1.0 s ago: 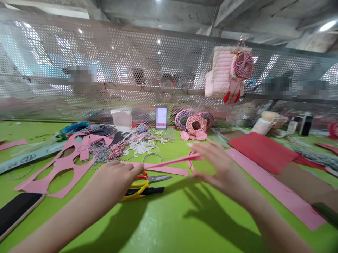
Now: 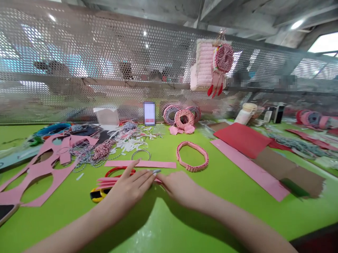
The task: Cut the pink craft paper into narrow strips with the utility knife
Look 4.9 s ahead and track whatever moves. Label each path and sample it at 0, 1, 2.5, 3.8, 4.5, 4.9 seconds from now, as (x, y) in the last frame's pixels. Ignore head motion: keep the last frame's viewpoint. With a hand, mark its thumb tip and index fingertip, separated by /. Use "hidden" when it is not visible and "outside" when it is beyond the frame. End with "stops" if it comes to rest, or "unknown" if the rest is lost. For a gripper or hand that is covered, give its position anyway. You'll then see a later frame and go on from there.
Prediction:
folded pink paper strip: (138, 181) (153, 173) (154, 165) hidden (130, 183) (142, 185)
left hand: (145, 181)/(155, 177) (142, 176)/(156, 173) (139, 169)/(148, 167) unknown
right hand: (159, 181)/(159, 181) (167, 180)/(158, 168) (181, 169)/(161, 161) (178, 166)/(173, 147) (160, 192)/(158, 197) (167, 189)/(161, 192)

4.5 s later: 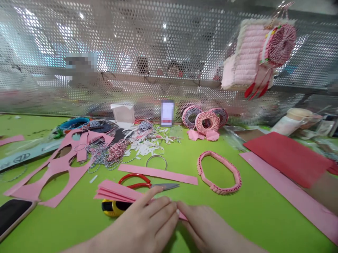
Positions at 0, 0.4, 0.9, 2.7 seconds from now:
folded pink paper strip: (145, 202) (159, 205) (180, 169) (168, 169)
left hand: (172, 222)/(181, 218) (165, 208)/(173, 204) (127, 156)/(136, 155) (112, 201)/(134, 195)
right hand: (180, 217)/(175, 221) (187, 213)/(179, 214) (226, 192)/(206, 189) (222, 167)/(208, 160)

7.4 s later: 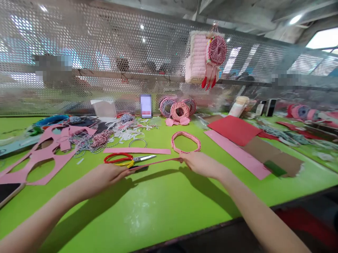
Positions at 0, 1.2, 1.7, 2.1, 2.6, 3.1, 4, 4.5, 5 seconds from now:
folded pink paper strip: (153, 163) (140, 178) (141, 178) (139, 179) (136, 180) (150, 182) (141, 188) (168, 187) (166, 190)
left hand: (130, 171)/(125, 180) (144, 176)/(141, 198) (143, 176)/(140, 198) unknown

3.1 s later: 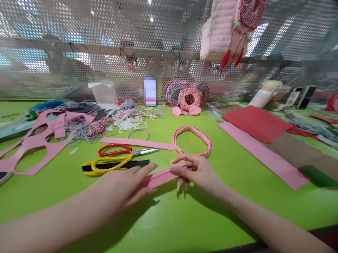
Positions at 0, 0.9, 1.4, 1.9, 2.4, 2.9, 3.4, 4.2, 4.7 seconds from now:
folded pink paper strip: (148, 183) (135, 193) (170, 195) (168, 199) (165, 200) (171, 196) (171, 196) (149, 203) (141, 205)
left hand: (145, 184)/(151, 173) (182, 171)/(171, 170) (184, 158)/(178, 170) (184, 156)/(177, 162) (184, 155)/(178, 164) (186, 150)/(177, 162) (187, 164)/(175, 169) (175, 163)/(173, 171) (171, 164)/(172, 169)
right hand: (170, 170)/(170, 165) (178, 163)/(172, 178) (186, 153)/(188, 171) (183, 160)/(184, 175) (184, 164)/(181, 176) (187, 158)/(187, 171) (189, 152)/(189, 162) (184, 158)/(181, 173) (182, 159)/(179, 173)

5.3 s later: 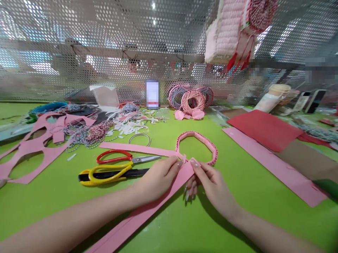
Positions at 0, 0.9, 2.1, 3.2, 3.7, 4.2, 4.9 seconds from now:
folded pink paper strip: (148, 209) (152, 215) (154, 211) (154, 205) (161, 194) (165, 201) (170, 198)
left hand: (181, 161)/(178, 173) (179, 168)/(178, 178) (179, 172)/(176, 180) (178, 162)/(173, 173) (177, 167)/(174, 175) (180, 161)/(176, 174) (180, 173)/(177, 183)
right hand: (190, 166)/(187, 177) (184, 174)/(185, 182) (190, 166)/(187, 186) (189, 167)/(186, 186) (190, 168)/(188, 189) (183, 175)/(184, 196) (186, 172)/(182, 202)

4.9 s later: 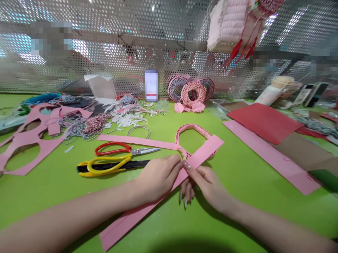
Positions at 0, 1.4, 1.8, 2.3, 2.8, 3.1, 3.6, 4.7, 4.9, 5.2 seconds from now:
folded pink paper strip: (169, 188) (174, 179) (178, 173) (180, 175) (180, 176) (180, 176) (181, 175) (185, 176) (187, 170) (187, 168)
left hand: (180, 164)/(176, 174) (179, 162)/(172, 172) (181, 158)/(170, 168) (181, 162)/(173, 175) (181, 161)/(173, 175) (181, 162)/(173, 176) (178, 164)/(172, 176) (183, 163)/(173, 177) (184, 161)/(178, 172) (180, 163)/(174, 173)
right hand: (186, 163)/(181, 192) (179, 168)/(178, 190) (183, 163)/(180, 185) (179, 170)/(178, 192) (182, 169)/(178, 191) (184, 168)/(176, 191) (185, 168)/(175, 184) (183, 171)/(169, 199) (186, 162)/(176, 196) (184, 163)/(175, 193)

